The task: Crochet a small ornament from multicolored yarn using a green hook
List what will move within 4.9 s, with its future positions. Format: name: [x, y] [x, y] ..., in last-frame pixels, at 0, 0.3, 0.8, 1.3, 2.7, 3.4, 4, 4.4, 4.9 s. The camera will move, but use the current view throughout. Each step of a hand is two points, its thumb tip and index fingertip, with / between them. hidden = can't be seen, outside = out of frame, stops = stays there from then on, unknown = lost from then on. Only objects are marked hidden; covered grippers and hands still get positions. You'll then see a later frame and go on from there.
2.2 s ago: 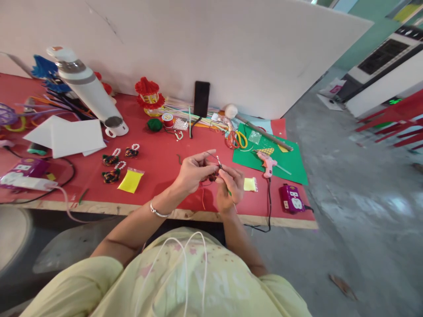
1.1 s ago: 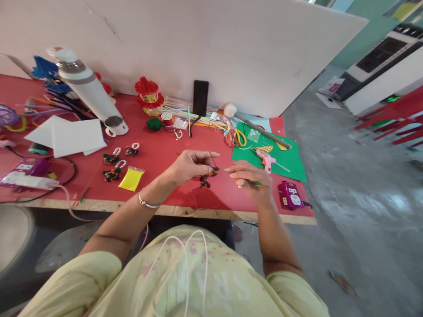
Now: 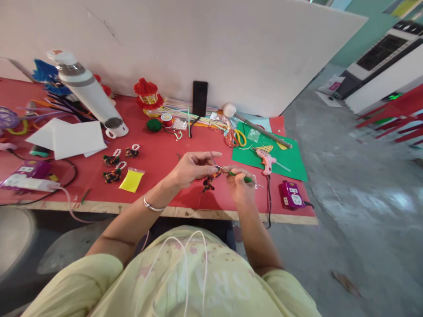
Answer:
green crochet hook: [241, 177] [248, 181] [251, 185] [234, 184] [248, 174] [237, 180] [240, 170] [233, 182] [235, 173]
multicolored yarn crochet piece: [211, 180] [207, 181] [207, 182] [209, 170] [202, 183] [218, 175] [205, 172] [209, 181] [216, 181]
left hand: [219, 170]/[222, 155] [217, 171]/[221, 157] [218, 173]/[223, 161] [220, 170]/[221, 154] [214, 178]/[223, 166] [221, 170]/[221, 158] [214, 165]/[214, 158] [215, 170]/[217, 162] [218, 169]/[222, 158]
right hand: [239, 175]/[231, 172] [235, 181]/[232, 176] [237, 186]/[233, 180] [222, 178]/[222, 173] [243, 171]/[233, 172] [227, 172]/[223, 167] [226, 172]/[221, 168] [218, 182]/[216, 175] [234, 167]/[225, 167]

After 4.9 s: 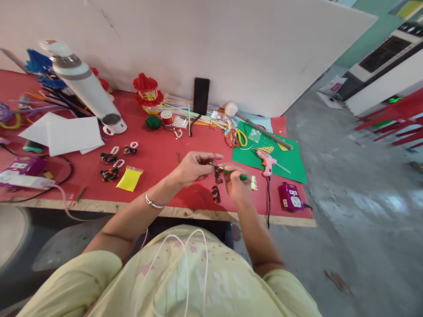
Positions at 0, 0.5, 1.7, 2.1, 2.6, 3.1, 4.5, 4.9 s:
green crochet hook: [237, 175] [231, 187] [230, 187] [237, 182] [244, 181] [241, 180] [240, 183] [249, 185]
multicolored yarn crochet piece: [217, 183] [214, 174] [208, 169] [208, 183] [201, 181] [212, 180] [215, 183] [210, 184]
right hand: [235, 169]/[226, 168] [220, 179]/[220, 172] [218, 177]/[218, 172] [224, 182]/[222, 174] [227, 184]/[225, 175] [233, 177]/[229, 172] [232, 180]/[230, 175] [234, 185]/[233, 177]

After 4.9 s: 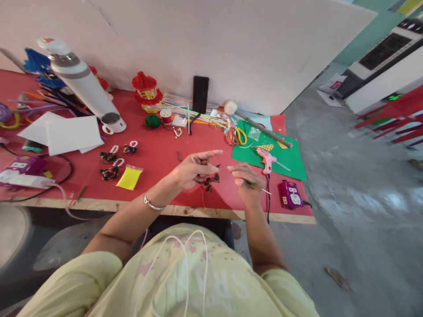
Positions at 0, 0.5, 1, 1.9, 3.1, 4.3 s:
green crochet hook: [249, 182] [253, 185] [245, 174] [247, 185] [268, 173] [262, 171]
multicolored yarn crochet piece: [209, 181] [205, 182] [206, 180] [205, 176] [237, 163] [238, 166]
left hand: [219, 171]/[223, 153] [216, 175]/[225, 160] [217, 174]/[225, 160] [219, 167]/[221, 156] [248, 157]/[247, 151] [252, 159]/[249, 153]
right hand: [234, 182]/[232, 174] [233, 191]/[233, 181] [243, 170]/[236, 171] [230, 182]/[231, 175] [255, 167]/[255, 162] [251, 167]/[253, 161]

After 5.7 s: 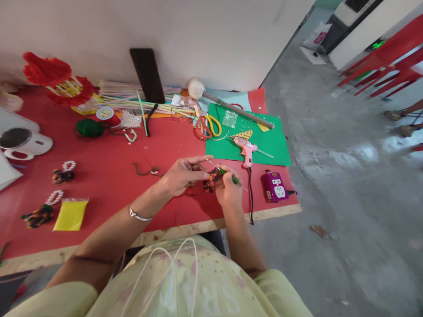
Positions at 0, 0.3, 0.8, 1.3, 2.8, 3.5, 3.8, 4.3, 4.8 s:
green crochet hook: hidden [231, 176] [238, 174] [237, 170] [240, 166] [240, 169] [242, 172] [226, 204] [236, 207]
multicolored yarn crochet piece: [210, 181] [199, 183] [201, 181] [207, 182] [213, 181] [206, 182] [205, 183] [206, 187] [197, 193]
left hand: [212, 176]/[214, 159] [209, 177]/[213, 163] [209, 178]/[212, 163] [217, 178]/[217, 157] [221, 176]/[218, 158] [214, 176]/[214, 159] [210, 181]/[213, 162] [213, 180]/[212, 163] [206, 188]/[210, 175]

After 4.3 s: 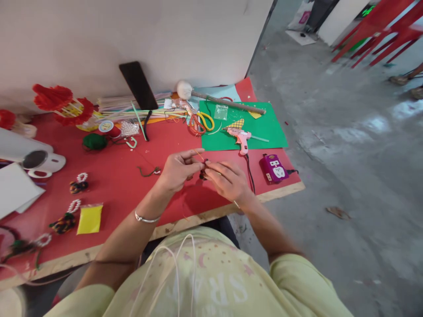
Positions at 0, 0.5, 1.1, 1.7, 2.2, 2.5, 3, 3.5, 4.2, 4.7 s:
green crochet hook: [223, 187] [231, 185] [222, 179] [217, 188] [229, 192] [230, 188] [202, 185] [222, 191] [225, 194] [215, 181]
multicolored yarn crochet piece: [203, 173] [195, 181] [199, 178] [199, 188] [184, 192] [181, 193] [189, 182] [175, 192] [165, 205] [189, 184]
left hand: [207, 166]/[206, 152] [202, 174]/[206, 163] [205, 174]/[208, 163] [203, 175]/[204, 164] [194, 180]/[198, 164] [190, 184]/[197, 169] [193, 172]/[194, 157] [184, 182]/[190, 167] [178, 194]/[188, 188] [198, 180]/[198, 166]
right hand: [208, 178]/[202, 173] [215, 185]/[208, 181] [210, 175]/[205, 171] [207, 186]/[204, 176] [209, 193]/[202, 186] [214, 189]/[206, 185] [195, 185]/[193, 178] [203, 194]/[194, 185] [209, 207]/[198, 202] [203, 182]/[199, 174]

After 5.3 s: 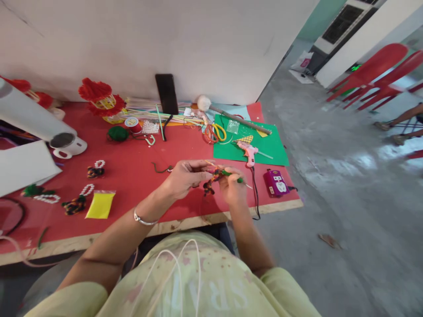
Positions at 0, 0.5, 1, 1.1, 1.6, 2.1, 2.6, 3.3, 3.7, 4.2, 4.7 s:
green crochet hook: [231, 176] [243, 174] [240, 183] [235, 186] [230, 191] [234, 180] [231, 183] [233, 181] [235, 183] [239, 188] [240, 190]
multicolored yarn crochet piece: [210, 183] [202, 183] [200, 180] [199, 180] [206, 184] [208, 184] [207, 179] stops
right hand: [229, 176]/[221, 172] [232, 175]/[225, 174] [224, 180]/[218, 178] [222, 181]/[215, 178] [216, 190]/[215, 182] [233, 178]/[224, 176] [219, 178]/[215, 174] [224, 177]/[218, 177] [231, 181]/[223, 178] [234, 184]/[225, 181] [232, 185]/[225, 183]

